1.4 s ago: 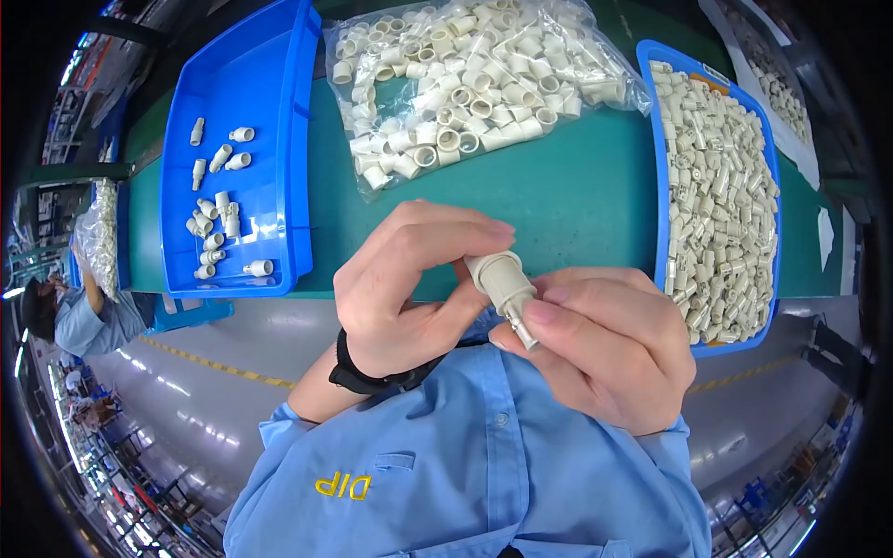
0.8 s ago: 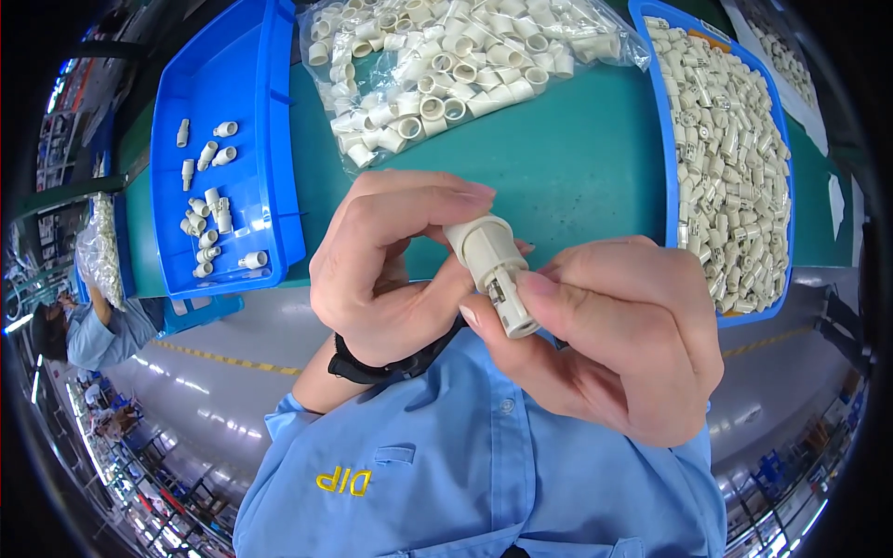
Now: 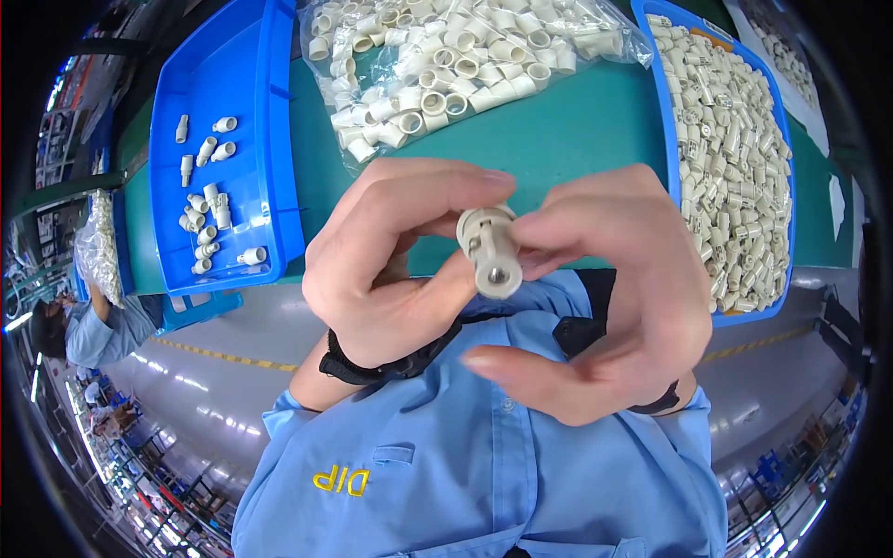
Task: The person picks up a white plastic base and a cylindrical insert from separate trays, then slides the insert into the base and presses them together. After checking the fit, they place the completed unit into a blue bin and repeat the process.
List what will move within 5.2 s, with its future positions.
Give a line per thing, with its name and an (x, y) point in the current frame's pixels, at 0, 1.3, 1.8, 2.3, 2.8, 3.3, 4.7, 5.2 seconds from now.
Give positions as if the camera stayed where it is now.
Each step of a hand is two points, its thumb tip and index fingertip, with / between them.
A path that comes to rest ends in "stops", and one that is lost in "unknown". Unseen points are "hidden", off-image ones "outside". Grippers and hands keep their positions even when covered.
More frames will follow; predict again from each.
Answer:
white plastic base: (483, 220) (480, 245) (470, 247) (333, 196) (216, 161) stops
cream cylindrical insert: (494, 259) (480, 284) (465, 271) (330, 217) (216, 176) stops
white plastic base: hidden hidden hidden hidden hidden (378, 56) (541, 257) (532, 251)
left hand: (511, 250)/(470, 191) (499, 238)/(500, 205) (481, 248)/(493, 221) (181, 185)/(161, 172) (393, 65)/(394, 52) (396, 59)/(379, 47) (558, 259)/(573, 213) (539, 249)/(543, 206)
right hand: (500, 292)/(550, 231) (481, 335)/(491, 224) (492, 310)/(484, 228) (728, 191)/(730, 176) (704, 209)/(715, 193) (703, 201)/(711, 186) (548, 328)/(604, 314) (518, 329)/(597, 304)

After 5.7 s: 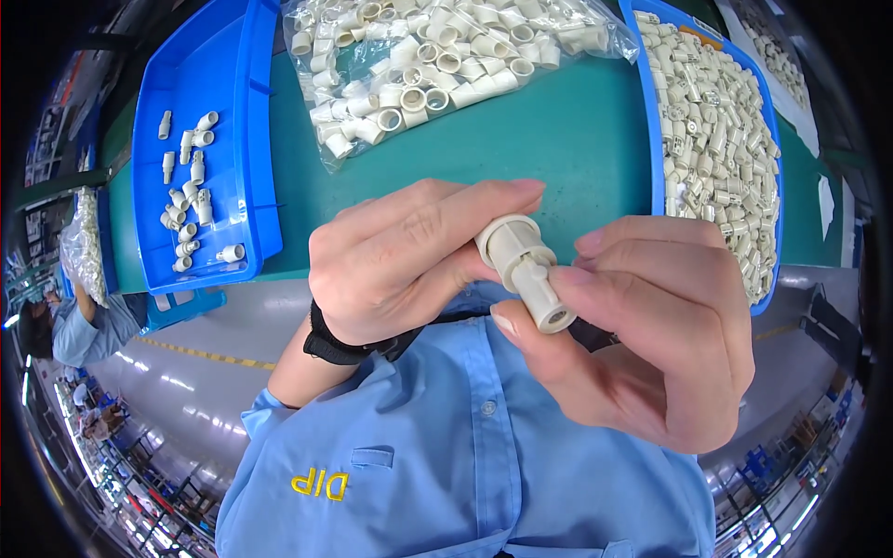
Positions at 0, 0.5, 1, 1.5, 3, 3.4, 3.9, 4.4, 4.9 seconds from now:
white plastic base: (504, 237) (509, 240) (498, 235) (483, 244) (495, 216) (472, 212) (391, 194) (271, 206) (208, 194)
cream cylindrical insert: (534, 283) (524, 287) (518, 270) (479, 291) (453, 261) (434, 253) (353, 208) (230, 196) (197, 191)
left hand: (515, 262)/(530, 182) (513, 255)/(519, 168) (496, 254)/(519, 186) (488, 242)/(514, 194) (510, 270)/(502, 207) (516, 260)/(498, 194) (418, 220)/(409, 169) (265, 205)/(236, 148) (198, 162)/(173, 140)
right hand: (502, 297)/(584, 265) (486, 292)/(563, 260) (533, 338)/(569, 224) (579, 274)/(517, 194) (461, 314)/(514, 222) (454, 299)/(517, 230) (593, 233)/(602, 188) (686, 202)/(689, 179) (686, 203)/(693, 177)

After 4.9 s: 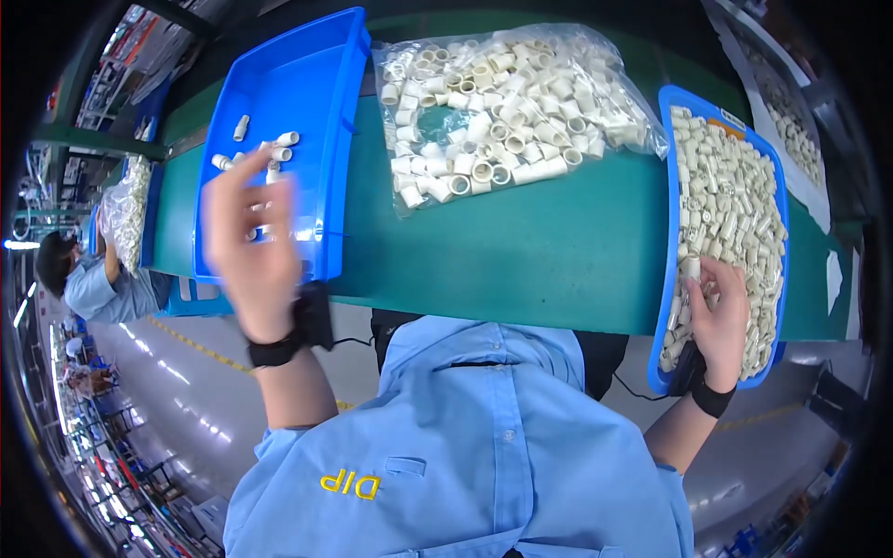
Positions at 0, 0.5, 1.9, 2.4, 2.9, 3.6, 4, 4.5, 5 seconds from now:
white plastic base: (279, 207) (236, 187) stops
cream cylindrical insert: (270, 201) (246, 190) stops
white plastic base: hidden hidden (543, 292) (533, 282) (535, 278) (538, 280) (541, 280) (546, 274) (550, 284)
cream cylindrical insert: (692, 268) (709, 292) (593, 303) (577, 296) (577, 298) (570, 305) (569, 309) (573, 295) (571, 309)
left hand: (296, 178)/(276, 151) (448, 133)/(453, 118) (546, 315)/(555, 282) (540, 304)/(540, 259) (528, 286)/(550, 255) (523, 279)/(546, 252) (533, 283)/(547, 254) (548, 286)/(539, 244) (553, 298)/(550, 251)
right hand: (694, 283)/(702, 259) (703, 306)/(717, 287) (589, 318)/(608, 287) (573, 316)/(583, 276) (570, 316)/(591, 286) (565, 325)/(585, 306) (565, 312)/(592, 302) (565, 299)/(595, 297) (567, 304)/(594, 307)

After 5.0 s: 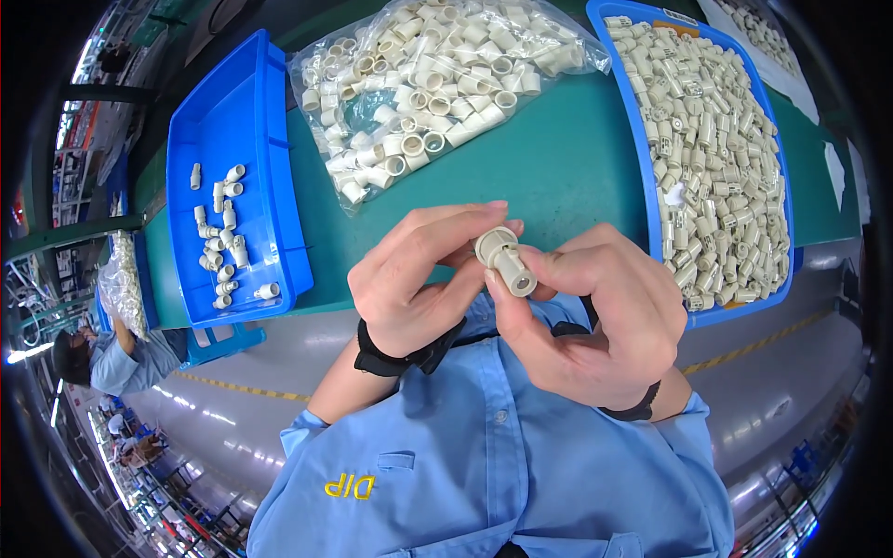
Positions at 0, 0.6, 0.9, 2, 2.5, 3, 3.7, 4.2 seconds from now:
white plastic base: (495, 246) (475, 267) (460, 299) (480, 262) (475, 279) (448, 283) (436, 276) (432, 281)
cream cylindrical insert: (513, 271) (479, 294) (441, 344) (492, 288) (465, 323) (443, 323) (421, 304) (414, 306)
left hand: (505, 260)/(484, 209) (493, 290)/(475, 246) (487, 338)/(455, 282) (542, 240)/(525, 200) (511, 270)/(494, 244) (477, 298)/(422, 266) (461, 270)/(427, 240) (460, 259)/(435, 230)
right hand: (511, 265)/(536, 263) (490, 320)/(518, 286) (533, 329)/(516, 274) (566, 261)/(560, 236) (512, 340)/(520, 266) (422, 353)/(454, 288) (419, 313)/(456, 269) (440, 302)/(467, 247)

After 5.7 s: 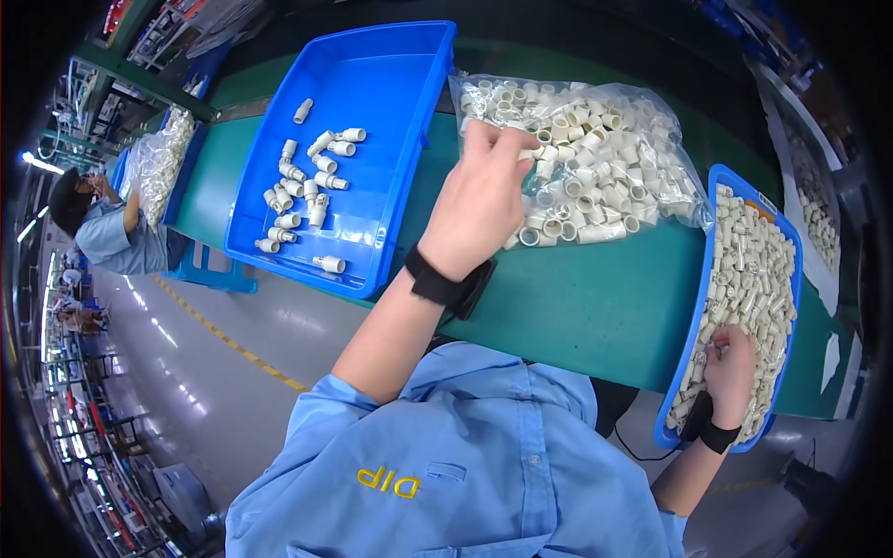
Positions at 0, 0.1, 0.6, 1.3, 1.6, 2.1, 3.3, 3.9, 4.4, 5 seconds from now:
white plastic base: (527, 156) (536, 212) (565, 344) (569, 355) (574, 351) (580, 350) (563, 353) (564, 344) (575, 345) hidden
cream cylindrical insert: hidden hidden (616, 393) (582, 385) (586, 375) (600, 377) (552, 384) (550, 367) (568, 365) hidden
left hand: (522, 168)/(527, 147) (533, 227)/(548, 198) (565, 362)/(591, 312) (564, 355)/(585, 332) (571, 355)/(586, 329) (583, 364)/(592, 324) (558, 354)/(582, 320) (558, 342)/(586, 313) (554, 343)/(588, 319) (335, 184)/(313, 154)
right hand: (715, 352)/(721, 341) (717, 352)/(722, 341) (608, 417)/(637, 416) (547, 409)/(601, 406) (557, 392)/(609, 382) (573, 384)/(626, 371) (638, 403)/(633, 349) (633, 352)/(591, 332) (570, 379)/(570, 330) (714, 361)/(723, 351)

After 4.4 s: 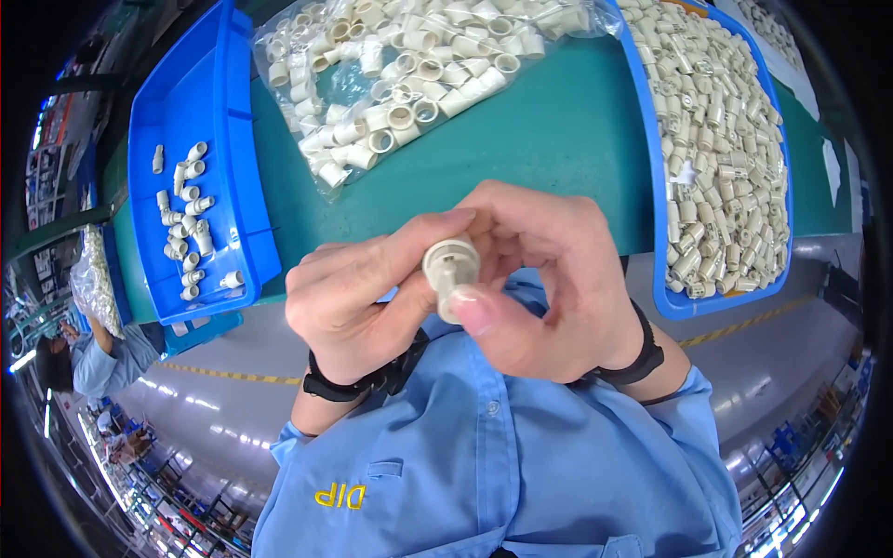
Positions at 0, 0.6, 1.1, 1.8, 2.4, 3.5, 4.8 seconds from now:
white plastic base: hidden hidden hidden (346, 111) (424, 262) (447, 260) (466, 269)
cream cylindrical insert: hidden hidden hidden (576, 204) (442, 308) (463, 305) (477, 297)
left hand: (435, 263)/(453, 215) (175, 223)/(147, 212) (364, 81)/(380, 66) (361, 130)/(327, 88) (441, 261)/(419, 200) (465, 277)/(440, 196) (464, 279)/(482, 226)
right hand: (453, 313)/(433, 241) (700, 193)/(707, 178) (710, 180)/(716, 164) (575, 217)/(578, 180) (437, 330)/(453, 335) (488, 312)/(472, 272) (463, 325)/(466, 275)

